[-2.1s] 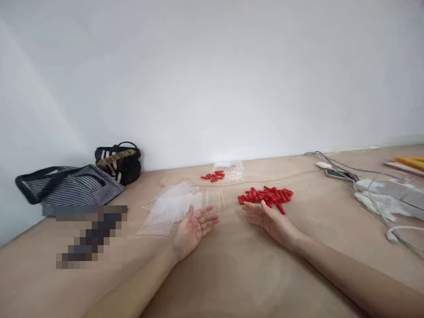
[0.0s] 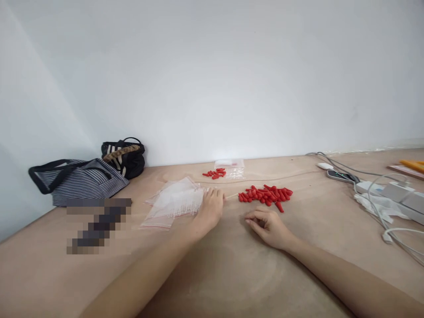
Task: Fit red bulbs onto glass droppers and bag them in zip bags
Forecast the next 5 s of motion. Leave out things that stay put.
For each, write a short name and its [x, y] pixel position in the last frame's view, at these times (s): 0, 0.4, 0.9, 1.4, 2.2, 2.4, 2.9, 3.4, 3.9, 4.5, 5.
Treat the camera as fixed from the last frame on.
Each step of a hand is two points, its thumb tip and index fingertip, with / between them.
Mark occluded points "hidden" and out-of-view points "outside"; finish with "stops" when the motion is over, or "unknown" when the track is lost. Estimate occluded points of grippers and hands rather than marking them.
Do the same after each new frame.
clear glass dropper tube: [230, 197] [223, 212] [224, 214] [224, 214] [222, 216] [222, 216] [223, 216] [225, 213] [229, 213] [231, 215] [232, 217]
red rubber bulb: hidden hidden hidden hidden hidden [252, 217] [249, 212] [244, 212] [240, 213] [241, 214] [242, 216]
left hand: [222, 199]/[224, 201] [218, 216]/[222, 217] [218, 217]/[221, 220] [218, 217]/[221, 220] [216, 218]/[221, 220] [215, 218]/[221, 218] [218, 219]/[222, 216] [221, 214]/[223, 217] [225, 216]/[226, 217] [226, 218]/[230, 221] [228, 219]/[232, 222]
right hand: [249, 220]/[245, 223] [249, 197]/[248, 189] [256, 196]/[248, 193] [256, 196]/[251, 195] [251, 217]/[246, 218] [252, 220]/[245, 218] [250, 215]/[246, 216] [242, 215]/[239, 214] [238, 216]/[234, 214] [236, 218]/[237, 218] [236, 219]/[237, 220]

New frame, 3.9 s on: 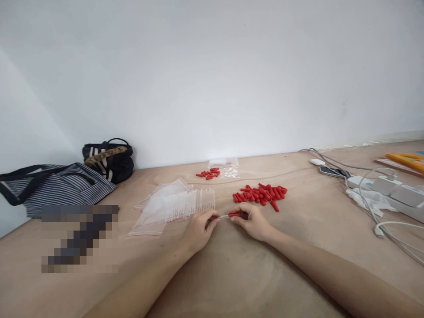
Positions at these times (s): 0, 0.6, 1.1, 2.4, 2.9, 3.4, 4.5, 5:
left hand: [219, 219]/[220, 220] [220, 221]/[225, 224] stops
right hand: [232, 219]/[229, 217] [231, 221]/[232, 220] [231, 222]/[231, 223] [233, 229]/[233, 223] [229, 224]/[231, 222] [228, 223]/[230, 222] [234, 219]/[232, 214] [232, 220]/[229, 222]

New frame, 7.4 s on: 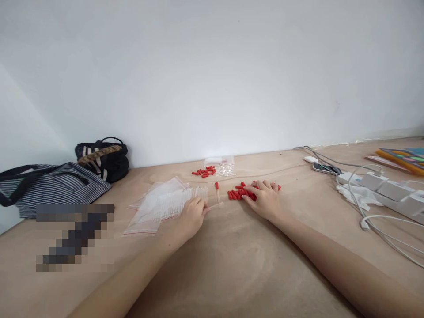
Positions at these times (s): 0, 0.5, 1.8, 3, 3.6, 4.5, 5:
clear glass dropper tube: [213, 206] [213, 216] [220, 214] [221, 217] [220, 217] [215, 193] [216, 195]
red rubber bulb: hidden hidden [230, 212] [232, 215] [231, 215] [215, 185] [214, 185]
left hand: [206, 208]/[206, 211] [211, 222]/[212, 219] [213, 216]/[218, 218] [217, 220]/[221, 222] [216, 220]/[221, 221] [216, 191]/[215, 194] [216, 191]/[214, 198]
right hand: [245, 194]/[244, 190] [243, 191]/[241, 189] [229, 214]/[226, 216] [226, 219]/[228, 220] [225, 220]/[225, 219] [248, 195]/[246, 190] [248, 197]/[245, 193]

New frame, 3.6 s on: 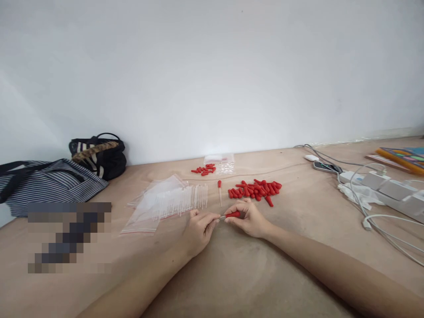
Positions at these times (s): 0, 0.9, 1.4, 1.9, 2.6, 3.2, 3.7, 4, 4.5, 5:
clear glass dropper tube: [221, 216] [215, 192] [217, 194] stops
red rubber bulb: [233, 215] [216, 184] stops
red rubber bulb: hidden hidden hidden hidden hidden hidden [243, 192] [231, 211] [232, 216] [232, 217]
left hand: [216, 219]/[221, 221] [215, 189]/[215, 193] [216, 190]/[214, 196] [205, 194]/[204, 195] unknown
right hand: [225, 220]/[225, 219] [249, 194]/[247, 189] [248, 196]/[246, 192] [248, 197]/[246, 199] [251, 193]/[249, 194] [247, 196]/[244, 192] [244, 195]/[239, 191] [230, 212]/[233, 209] [226, 218]/[226, 216] [227, 222]/[225, 219]

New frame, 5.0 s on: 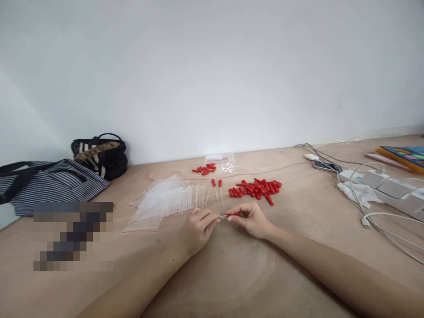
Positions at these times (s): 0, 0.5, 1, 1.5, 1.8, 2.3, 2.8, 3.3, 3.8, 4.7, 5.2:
clear glass dropper tube: [223, 216] [222, 218] [207, 191] [212, 193] stops
red rubber bulb: [233, 214] [231, 217] [212, 183] stops
clear glass dropper tube: hidden hidden hidden hidden hidden hidden [210, 201] [220, 216] [221, 213] [223, 216] [225, 217]
left hand: [218, 219]/[220, 220] [219, 220]/[222, 222] [204, 195]/[207, 193] [213, 188]/[212, 187] [208, 189]/[206, 193] [207, 191]/[207, 192] [204, 202]/[205, 206] [212, 215]/[215, 218] [211, 216]/[217, 215] [217, 218]/[221, 219] [218, 219]/[222, 220]
right hand: [227, 220]/[226, 217] [224, 222]/[221, 219] [245, 198]/[243, 193] [248, 197]/[243, 196] [248, 197]/[245, 198] [250, 195]/[248, 196] [248, 192]/[247, 190] [244, 190]/[240, 192] [237, 211]/[238, 214] [230, 217]/[227, 218] [230, 220]/[230, 221]

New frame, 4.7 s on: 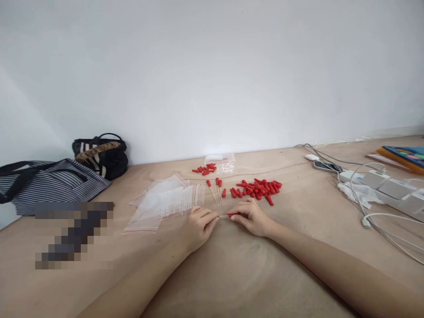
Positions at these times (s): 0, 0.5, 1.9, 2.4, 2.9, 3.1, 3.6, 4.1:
clear glass dropper tube: [223, 216] [225, 217] [206, 188] [209, 191] [211, 194] stops
red rubber bulb: [233, 215] [236, 215] [212, 181] stops
left hand: [217, 218]/[221, 219] [218, 220]/[222, 220] [205, 191]/[206, 197] [212, 186]/[209, 190] [202, 193]/[200, 196] [205, 193]/[202, 196] [204, 193]/[205, 195] [209, 187]/[207, 193]
right hand: [230, 217]/[227, 218] [230, 220]/[230, 221] [242, 202]/[242, 196] [243, 204]/[241, 199] [241, 195]/[239, 193] [234, 192]/[235, 192] [236, 192]/[237, 195] [238, 192]/[238, 195]

